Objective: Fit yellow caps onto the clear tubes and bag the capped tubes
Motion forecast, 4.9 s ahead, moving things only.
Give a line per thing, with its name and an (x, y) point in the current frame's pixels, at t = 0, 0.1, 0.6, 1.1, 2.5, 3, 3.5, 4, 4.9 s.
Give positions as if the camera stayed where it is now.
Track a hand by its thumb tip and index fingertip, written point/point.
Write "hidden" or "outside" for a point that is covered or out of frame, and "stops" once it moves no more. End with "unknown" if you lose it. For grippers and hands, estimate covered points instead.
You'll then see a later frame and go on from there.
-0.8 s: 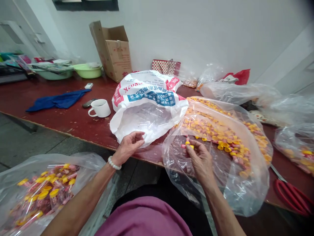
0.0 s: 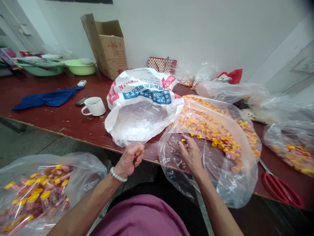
yellow cap with pink insert: (139, 153) (133, 141) (144, 122) (141, 134) (150, 151) (142, 154) hidden hidden hidden
yellow cap with pink insert: (183, 140) (182, 140) (187, 141) (162, 145) (163, 155) (148, 161) hidden hidden hidden
clear tube: hidden hidden hidden (139, 144) (149, 163) (141, 167) hidden hidden hidden
clear tube: hidden hidden hidden (154, 142) (158, 164) (146, 168) hidden hidden hidden
left hand: (144, 144)/(142, 151) (139, 135)/(139, 138) (143, 124)/(145, 122) (150, 139)/(148, 139) (159, 155)/(163, 154) (150, 152)/(152, 155) unknown
right hand: (179, 142)/(178, 136) (180, 142)/(179, 137) (186, 141)/(185, 139) (162, 146)/(163, 142) (148, 176)/(161, 150) (146, 175)/(154, 150) unknown

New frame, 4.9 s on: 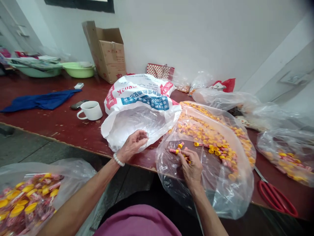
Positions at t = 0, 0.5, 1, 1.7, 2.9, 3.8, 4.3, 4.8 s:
yellow cap with pink insert: (186, 157) (166, 164) (156, 172) (145, 126) (147, 161) (149, 164) (4, 187) hidden
yellow cap with pink insert: hidden hidden hidden (184, 161) (163, 155) (156, 167) (13, 182) hidden
clear tube: (146, 136) (161, 169) hidden hidden (144, 165) (146, 176) hidden hidden
clear tube: hidden hidden hidden hidden (156, 163) (152, 179) hidden hidden
left hand: (148, 139)/(148, 134) (163, 170)/(161, 170) (157, 162)/(158, 172) (142, 129)/(148, 126) (158, 176)/(157, 170) (159, 170)/(160, 174) (25, 182)/(22, 177) (33, 168)/(33, 161)
right hand: (180, 153)/(180, 152) (166, 156)/(169, 159) (155, 176)/(156, 169) (183, 162)/(185, 158) (164, 156)/(165, 151) (145, 189)/(153, 164) (184, 159)/(188, 152) (181, 159)/(184, 154)

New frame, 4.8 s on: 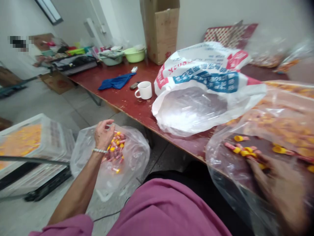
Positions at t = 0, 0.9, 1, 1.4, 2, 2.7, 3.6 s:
yellow cap with pink insert: hidden (267, 160) (272, 165) (227, 156) (207, 157) (192, 107) (209, 151)
clear tube: hidden hidden (180, 113) (207, 152) hidden hidden (203, 152)
left hand: (114, 126)/(113, 122) (181, 114)/(187, 106) (183, 119)/(188, 110) (206, 161)/(219, 155) (214, 146)/(207, 162) (195, 113)/(191, 112) (224, 164)/(222, 161)
right hand: (248, 160)/(252, 155) (264, 161)/(265, 157) (266, 161)/(276, 157) (222, 154)/(220, 148) (217, 178)/(204, 150) (252, 158)/(247, 155) (234, 158)/(237, 153)

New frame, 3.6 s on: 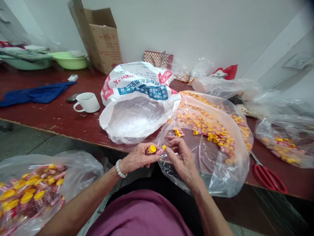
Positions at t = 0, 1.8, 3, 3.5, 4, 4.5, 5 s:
yellow cap with pink insert: hidden hidden (179, 140) (158, 137) (154, 139) (149, 136) (154, 144)
yellow cap with pink insert: hidden hidden (179, 132) (179, 132) (179, 132) (181, 137) (160, 144)
clear tube: hidden hidden hidden (151, 138) (150, 141) (147, 142) (150, 147)
right hand: (166, 149)/(168, 145) (173, 139)/(174, 134) (176, 140)/(178, 135) (157, 138)/(162, 136) (166, 142)/(166, 137) (178, 138)/(178, 134) (172, 148)/(167, 138)

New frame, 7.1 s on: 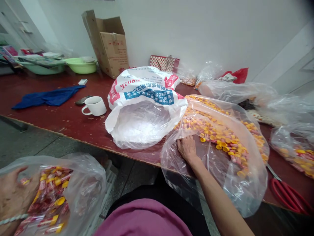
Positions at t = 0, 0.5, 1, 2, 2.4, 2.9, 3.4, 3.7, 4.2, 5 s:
yellow cap with pink insert: hidden (181, 142) (182, 142) (161, 154) (149, 153) (149, 146) (150, 147) (142, 130) (155, 125) (151, 129)
clear tube: hidden hidden hidden (155, 160) (151, 157) (148, 153) (148, 154) hidden hidden hidden
right hand: (179, 139)/(180, 137) (181, 141)/(182, 141) (180, 141)/(181, 141) (161, 157)/(161, 149) (180, 153)/(182, 144) (179, 153)/(182, 141) (169, 157)/(170, 143) (190, 150)/(192, 144) (195, 155)/(195, 151) (199, 154)/(201, 149)

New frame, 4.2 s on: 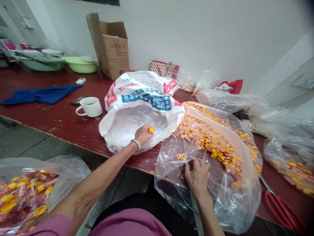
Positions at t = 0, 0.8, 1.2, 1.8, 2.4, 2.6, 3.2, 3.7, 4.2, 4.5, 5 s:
yellow cap with pink insert: (151, 130) (146, 134) (148, 145) (155, 163) (151, 161) (151, 162) (141, 150) (139, 114) (138, 125) (149, 153) (150, 160)
yellow cap with pink insert: hidden (198, 163) (175, 150) (169, 155) (160, 164) (160, 164) (147, 151) (142, 116) (142, 127) (155, 157) (157, 165)
yellow cap with pink insert: hidden hidden hidden hidden hidden hidden hidden hidden (192, 156) (186, 156) (169, 164)
clear tube: hidden hidden hidden (150, 167) (145, 174) (145, 177) (139, 162) hidden hidden hidden (148, 176)
clear tube: hidden hidden hidden (161, 161) (154, 173) (154, 175) (146, 163) hidden hidden hidden (152, 180)
clear tube: hidden hidden hidden hidden hidden hidden hidden hidden hidden (162, 159) (162, 175)
left hand: (154, 134)/(154, 133) (147, 137)/(149, 136) (156, 152)/(157, 147) (162, 175)/(163, 165) (160, 170)/(159, 170) (161, 171)/(163, 168) (151, 159)/(153, 148) (144, 121)/(142, 119) (146, 132)/(145, 129) (161, 166)/(162, 159) (165, 177)/(164, 175)
right hand: (189, 163)/(190, 159) (194, 162)/(195, 158) (174, 151)/(176, 150) (168, 157)/(171, 155) (145, 183)/(158, 161) (147, 183)/(159, 157) (201, 168)/(201, 164) (175, 147)/(173, 141) (189, 156)/(189, 154) (185, 157)/(188, 156) (150, 190)/(170, 157)

